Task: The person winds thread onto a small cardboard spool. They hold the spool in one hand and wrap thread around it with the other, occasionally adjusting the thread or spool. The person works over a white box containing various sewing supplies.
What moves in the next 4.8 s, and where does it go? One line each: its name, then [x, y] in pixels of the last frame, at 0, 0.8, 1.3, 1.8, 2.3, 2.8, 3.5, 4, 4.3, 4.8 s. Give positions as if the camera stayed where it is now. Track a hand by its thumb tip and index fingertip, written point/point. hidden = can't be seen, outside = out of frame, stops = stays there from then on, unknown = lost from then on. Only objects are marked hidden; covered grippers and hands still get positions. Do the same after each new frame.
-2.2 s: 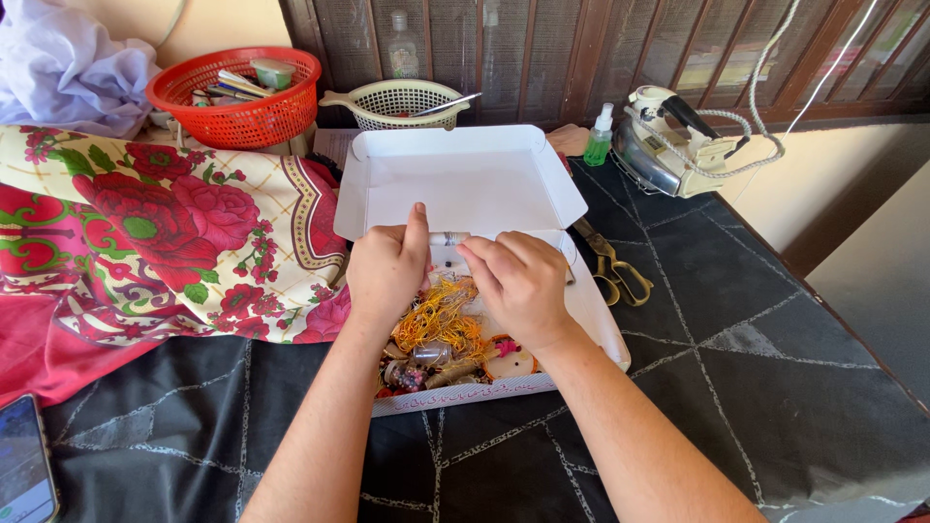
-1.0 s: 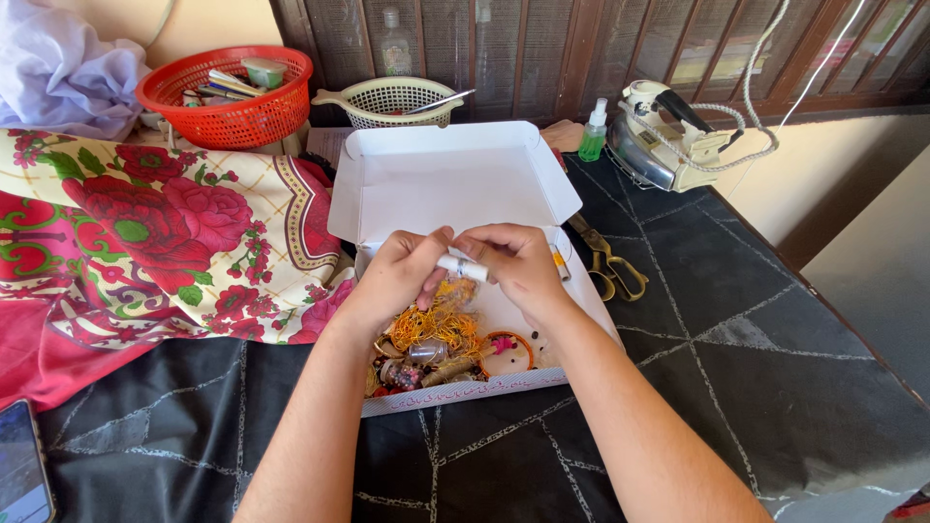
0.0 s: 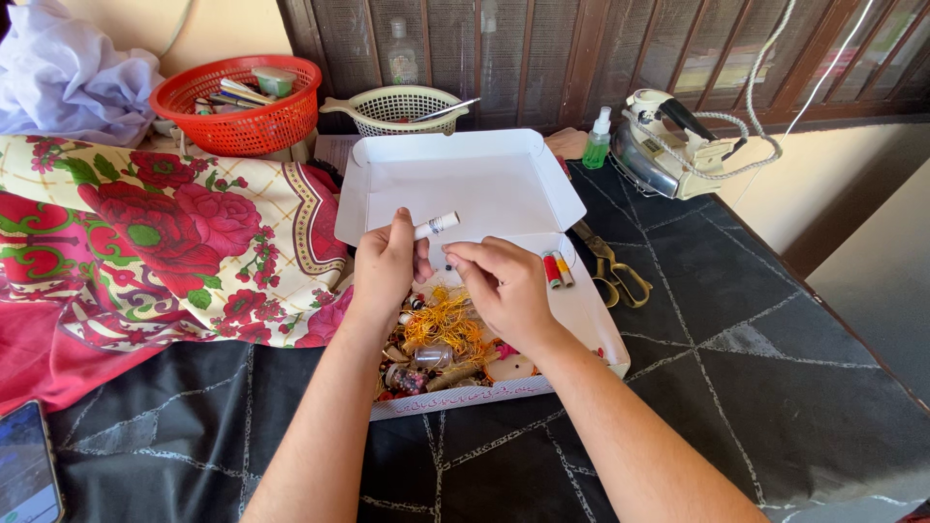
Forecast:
small white cardboard spool: [433, 227] [469, 251] [426, 213] [432, 205] [459, 222] [471, 239] [470, 246] stops
left hand: [405, 206]/[426, 249] [455, 242]/[445, 285] [401, 205]/[425, 236] [409, 203]/[434, 224] [439, 218]/[451, 240] [459, 236]/[466, 244] [463, 246]/[469, 244] [468, 245]/[460, 234] [471, 247]/[466, 234] [454, 250]/[466, 236]
right hand: [456, 258]/[448, 249] [475, 248]/[475, 241] [461, 255]/[458, 249] [470, 253]/[469, 252] [485, 233]/[484, 199] [485, 241]/[482, 227] [477, 254]/[472, 237] [488, 246]/[484, 234] stops

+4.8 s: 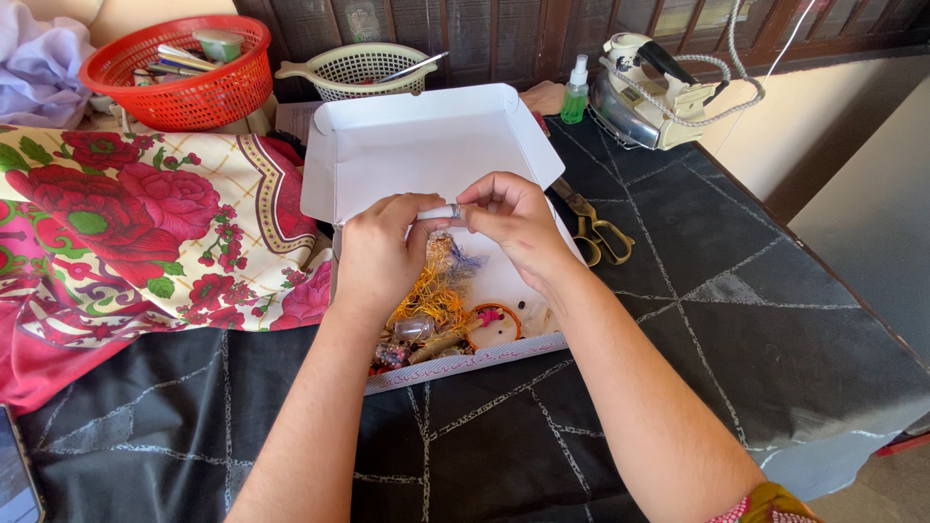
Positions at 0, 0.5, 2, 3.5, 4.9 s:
small white cardboard spool: [445, 212] [446, 211] [440, 201] [417, 181] [428, 182]
left hand: [423, 218]/[434, 202] [422, 221]/[434, 202] [436, 210]/[425, 197] [416, 190]/[403, 185] [423, 190]/[411, 189]
right hand: [464, 215]/[461, 202] [470, 205]/[469, 201] [472, 189]/[457, 184] [440, 208]/[443, 212] [459, 190]/[458, 193]

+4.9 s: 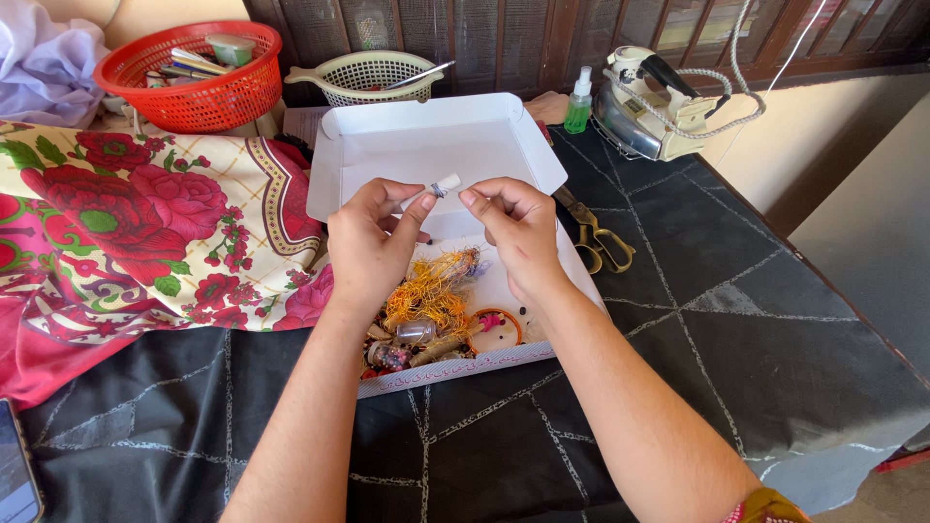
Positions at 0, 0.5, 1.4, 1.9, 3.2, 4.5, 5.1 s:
small white cardboard spool: [434, 190] [434, 190] [446, 201] [456, 244] [442, 195] [419, 214] [433, 204]
left hand: [429, 198]/[417, 197] [433, 195]/[420, 196] [429, 200]/[433, 206] [439, 257]/[445, 254] [435, 216]/[438, 203] [420, 217]/[417, 205] [420, 201]/[424, 197]
right hand: [464, 199]/[463, 201] [441, 221]/[440, 221] [450, 218]/[449, 214] [454, 219]/[453, 213] [458, 216]/[455, 213] [445, 227]/[444, 221] [442, 224]/[444, 217]

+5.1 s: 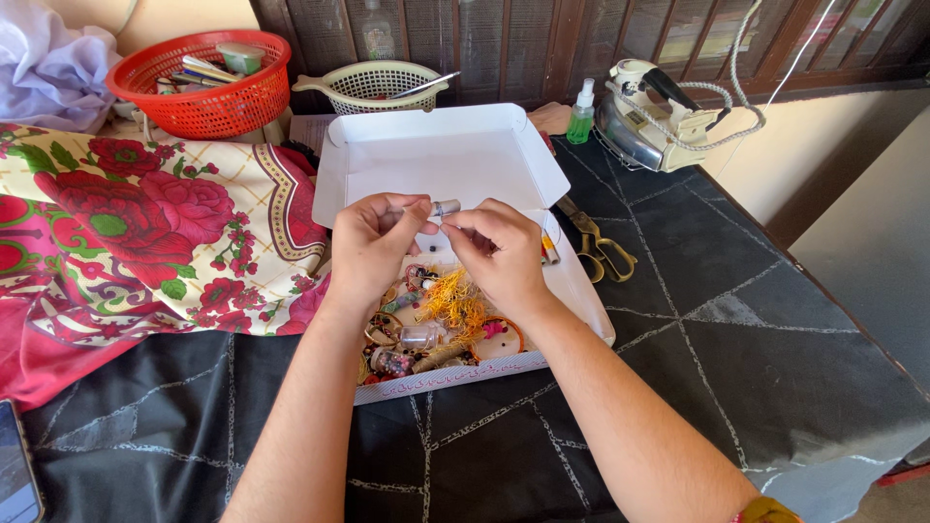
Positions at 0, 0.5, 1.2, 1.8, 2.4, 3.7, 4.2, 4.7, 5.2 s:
small white cardboard spool: [437, 209] [427, 212] [393, 193] [400, 206] [360, 190] [383, 195] [352, 186] [340, 186] [403, 202]
tangle of orange thread: [455, 301] [455, 301] [447, 294] [453, 283] [484, 272] [466, 282] [469, 279] [471, 271] [475, 280]
left hand: [424, 206]/[429, 202] [415, 219]/[431, 232] [388, 199]/[408, 203] [447, 237]/[418, 219] [413, 217]/[379, 192] [436, 218]/[401, 206] [401, 189]/[376, 195] [403, 187]/[363, 183] [455, 241]/[419, 214]
right hand: [446, 229]/[448, 222] [445, 244]/[440, 226] [437, 262]/[433, 249] [469, 211]/[463, 201] [517, 180]/[511, 178] [490, 200]/[472, 210] [465, 221]/[463, 218] [505, 199]/[501, 193] [494, 196]/[492, 180]

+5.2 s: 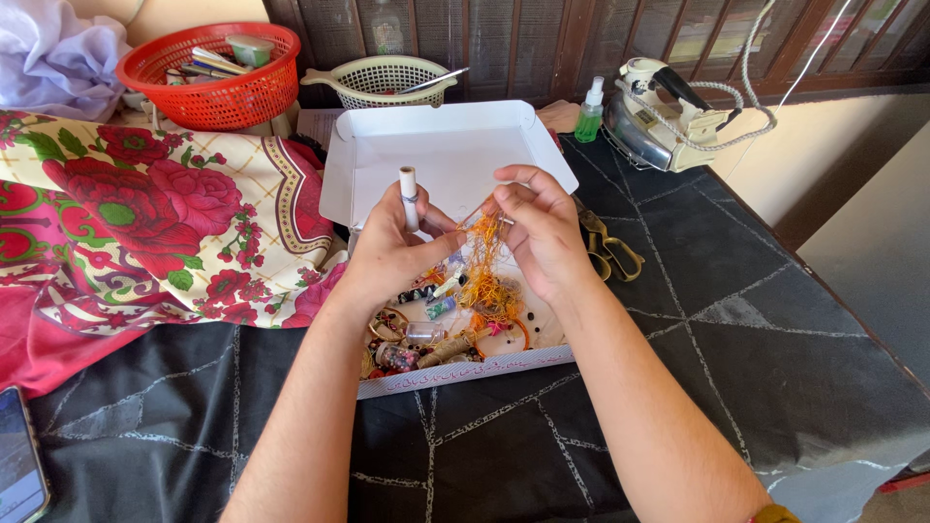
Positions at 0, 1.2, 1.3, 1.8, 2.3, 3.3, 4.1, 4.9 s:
small white cardboard spool: [410, 198] [401, 196] [403, 198] [361, 183] [341, 175] [403, 195] [406, 199] [431, 212]
left hand: [462, 237]/[426, 210] [429, 242]/[421, 205] [428, 244]/[422, 210] [401, 189]/[382, 194] [380, 177]/[365, 182] [448, 219]/[422, 207] [457, 231]/[422, 213] [471, 258]/[442, 232]
right hand: [501, 193]/[499, 176] [480, 210]/[477, 203] [486, 204]/[485, 197] [515, 183]/[511, 182] [488, 199]/[486, 205] [471, 215]/[470, 212] [481, 204]/[474, 202] [495, 195]/[489, 185]

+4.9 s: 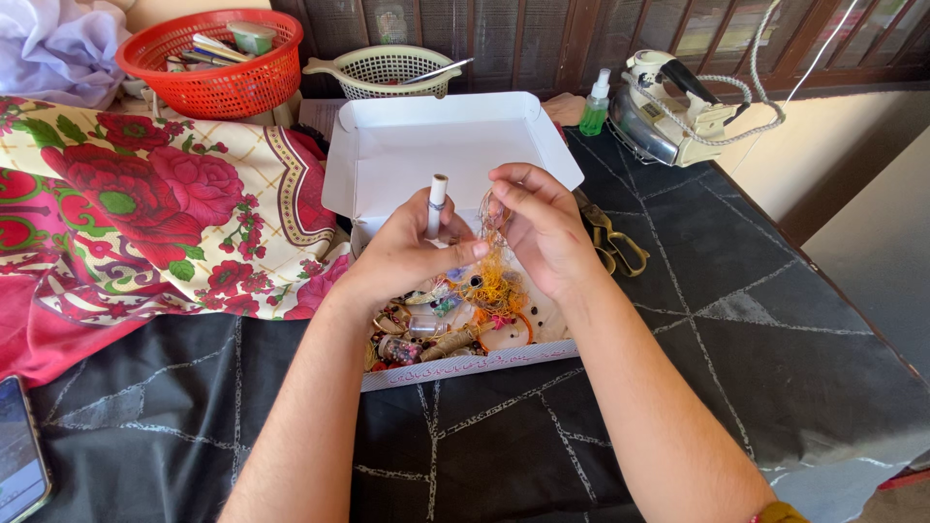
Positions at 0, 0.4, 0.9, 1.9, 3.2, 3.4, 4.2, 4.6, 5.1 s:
small white cardboard spool: [436, 205] [401, 181] [375, 171] [294, 171] [361, 172] [395, 181] [422, 191] [403, 187] [374, 183]
left hand: [476, 252]/[447, 225] [437, 206]/[420, 193] [411, 194]/[393, 183] [328, 152]/[325, 173] [432, 197]/[380, 162] [461, 235]/[415, 179] [485, 260]/[437, 197] [444, 231]/[415, 197] [408, 196]/[384, 202]
right hand: [502, 189]/[495, 178] [501, 193]/[485, 184] [507, 185]/[500, 189] [642, 153]/[541, 163] [501, 237]/[475, 206] [494, 216]/[475, 192] [477, 220]/[475, 217] [515, 202]/[511, 200] [514, 207]/[520, 196]

